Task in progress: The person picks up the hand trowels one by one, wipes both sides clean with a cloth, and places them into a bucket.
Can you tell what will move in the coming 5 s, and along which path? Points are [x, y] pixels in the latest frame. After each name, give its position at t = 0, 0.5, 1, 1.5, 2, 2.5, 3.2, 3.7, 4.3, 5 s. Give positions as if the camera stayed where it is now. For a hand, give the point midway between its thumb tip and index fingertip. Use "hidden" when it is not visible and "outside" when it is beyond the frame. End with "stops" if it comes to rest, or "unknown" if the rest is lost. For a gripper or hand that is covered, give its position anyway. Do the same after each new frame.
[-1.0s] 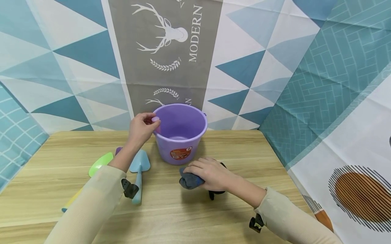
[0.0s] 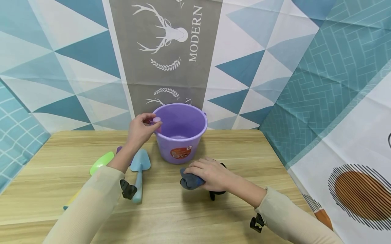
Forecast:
left hand: [153, 120] [150, 120] [133, 126] [111, 138] [93, 155] [83, 172] [83, 182] stops

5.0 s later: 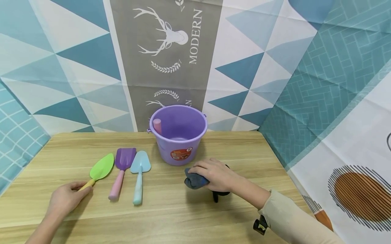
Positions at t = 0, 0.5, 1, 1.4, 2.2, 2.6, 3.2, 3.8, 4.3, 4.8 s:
green trowel with yellow handle: [93, 180] [93, 178] [98, 176] [102, 176] [113, 181] [119, 182] [129, 184] [141, 185] [151, 186] [156, 184]
dark gray and yellow cloth: [205, 181] [205, 180] [205, 180] [205, 180] [203, 179] [202, 179] [201, 178] [197, 176] [189, 174] [184, 179]
left hand: [82, 186] [81, 185] [85, 184] [90, 184] [104, 189] [110, 190] [119, 192] [131, 193] [143, 192] [148, 192]
right hand: [190, 180] [191, 179] [190, 179] [190, 179] [188, 178] [187, 178] [186, 177] [180, 175] [173, 175] [169, 178]

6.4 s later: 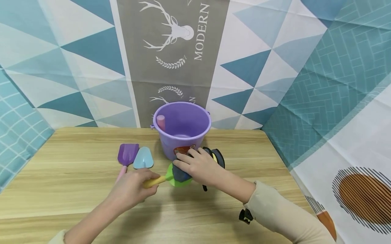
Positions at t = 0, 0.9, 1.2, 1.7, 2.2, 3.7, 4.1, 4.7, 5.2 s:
green trowel with yellow handle: [166, 178] [165, 177] [167, 175] [163, 175] [168, 173] [173, 177] [166, 176] stops
dark gray and yellow cloth: [194, 169] [192, 173] [194, 172] [205, 168] [197, 175] [202, 170] [209, 168] [201, 173] [205, 173]
left hand: [153, 184] [154, 182] [155, 181] [151, 181] [156, 179] [161, 182] [154, 181] stops
right hand: [176, 165] [174, 171] [173, 173] [187, 168] [177, 175] [186, 168] [192, 167] [183, 173] [187, 172]

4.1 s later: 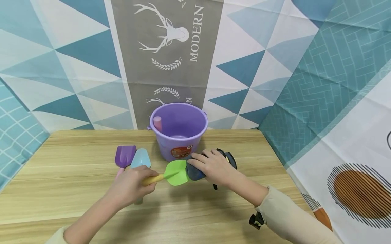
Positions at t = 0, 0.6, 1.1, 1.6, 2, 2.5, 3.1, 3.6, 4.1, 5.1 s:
green trowel with yellow handle: [163, 176] [163, 177] [166, 177] [161, 174] [166, 168] [169, 163] [169, 164] [174, 165] [172, 164] [172, 161]
dark gray and yellow cloth: [206, 167] [198, 173] [203, 172] [214, 167] [210, 162] [200, 166] [204, 158] [201, 165] [203, 163] [199, 169]
left hand: [151, 182] [152, 183] [154, 182] [149, 181] [155, 175] [159, 171] [159, 171] [165, 173] [162, 172] [161, 170]
right hand: [190, 167] [180, 173] [184, 173] [201, 160] [202, 149] [192, 155] [200, 146] [195, 151] [200, 151] [191, 154]

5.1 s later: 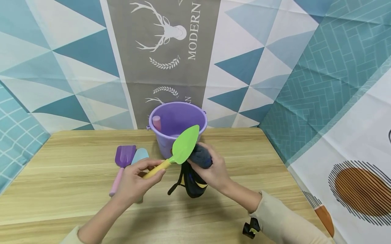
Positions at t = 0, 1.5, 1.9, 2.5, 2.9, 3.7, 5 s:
green trowel with yellow handle: [170, 161] [174, 167] [178, 169] [174, 165] [171, 162] [170, 158] [162, 150]
dark gray and yellow cloth: [197, 168] [203, 157] [200, 165] [200, 165] [208, 151] [201, 161] [203, 169]
left hand: [159, 169] [162, 175] [166, 177] [163, 174] [160, 171] [160, 165] [150, 160]
right hand: [189, 154] [196, 144] [192, 151] [194, 151] [206, 140] [195, 150] [191, 165]

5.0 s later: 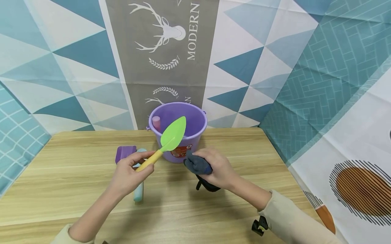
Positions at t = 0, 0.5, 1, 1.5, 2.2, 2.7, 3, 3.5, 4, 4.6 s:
green trowel with yellow handle: [161, 150] [159, 146] [160, 140] [159, 136] [161, 131] [162, 130] [163, 130] [163, 128] [163, 131] [163, 131]
left hand: [149, 161] [147, 157] [148, 149] [147, 144] [145, 134] [146, 132] [149, 129] [151, 125] [152, 119] [154, 115]
right hand: [190, 165] [193, 169] [194, 170] [194, 170] [193, 172] stops

